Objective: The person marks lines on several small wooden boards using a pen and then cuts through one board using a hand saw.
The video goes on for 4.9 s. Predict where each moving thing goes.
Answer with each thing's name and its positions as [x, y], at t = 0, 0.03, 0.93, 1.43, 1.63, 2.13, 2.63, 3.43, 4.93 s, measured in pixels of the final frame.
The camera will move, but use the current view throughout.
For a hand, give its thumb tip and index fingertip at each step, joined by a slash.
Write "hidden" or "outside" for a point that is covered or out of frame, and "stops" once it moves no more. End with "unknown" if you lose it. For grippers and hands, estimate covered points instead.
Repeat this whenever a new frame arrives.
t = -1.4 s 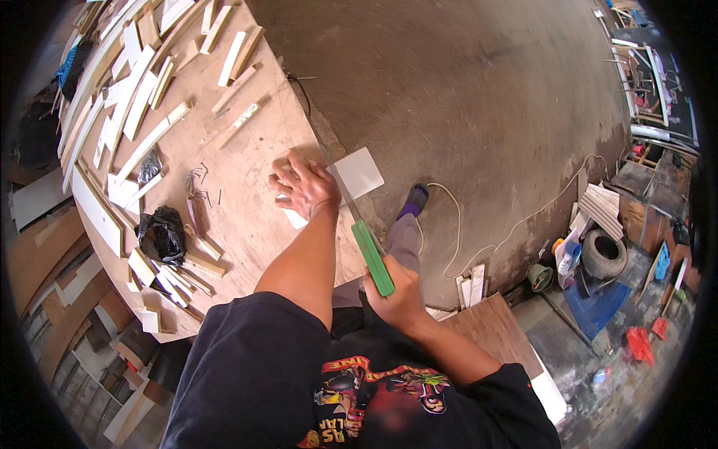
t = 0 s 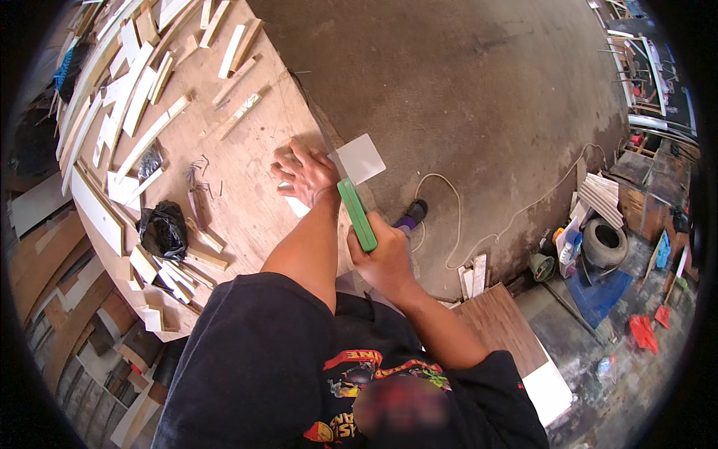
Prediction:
hand saw with green handle: [344, 182] [345, 181] [346, 184] [359, 203] [344, 181] [360, 207] [342, 170] [363, 206] [350, 181]

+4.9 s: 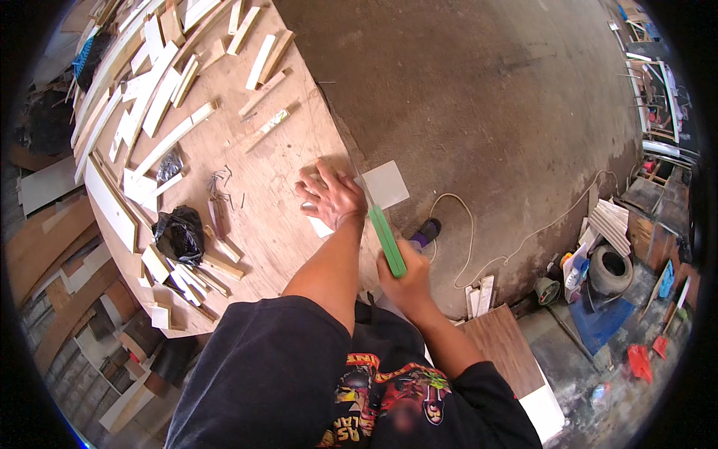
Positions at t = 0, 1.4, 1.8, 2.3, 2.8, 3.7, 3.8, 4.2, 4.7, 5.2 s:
hand saw with green handle: [375, 209] [384, 229] [371, 207] [378, 221] [371, 202] [383, 225] [373, 202] [374, 212] [383, 226] [371, 208]
right hand: [380, 257]/[391, 259] [385, 271]/[394, 269] [378, 260]/[386, 259] [382, 267]/[389, 264] [378, 256]/[388, 257] [386, 269]/[396, 269] [382, 258]/[391, 258] [382, 260]/[389, 260] [387, 270]/[396, 274] [382, 258]/[387, 260]

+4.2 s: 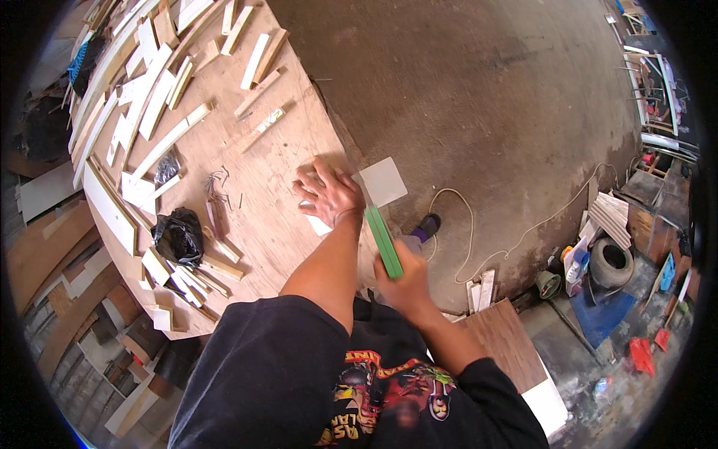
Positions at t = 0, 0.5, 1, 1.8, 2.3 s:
hand saw with green handle: [371, 209] [381, 223] [368, 205] [380, 220] [372, 216]
right hand: [381, 257]/[388, 257] [387, 267]/[395, 271] [381, 255]/[386, 256] [386, 259]/[395, 265] [378, 264]/[391, 263]

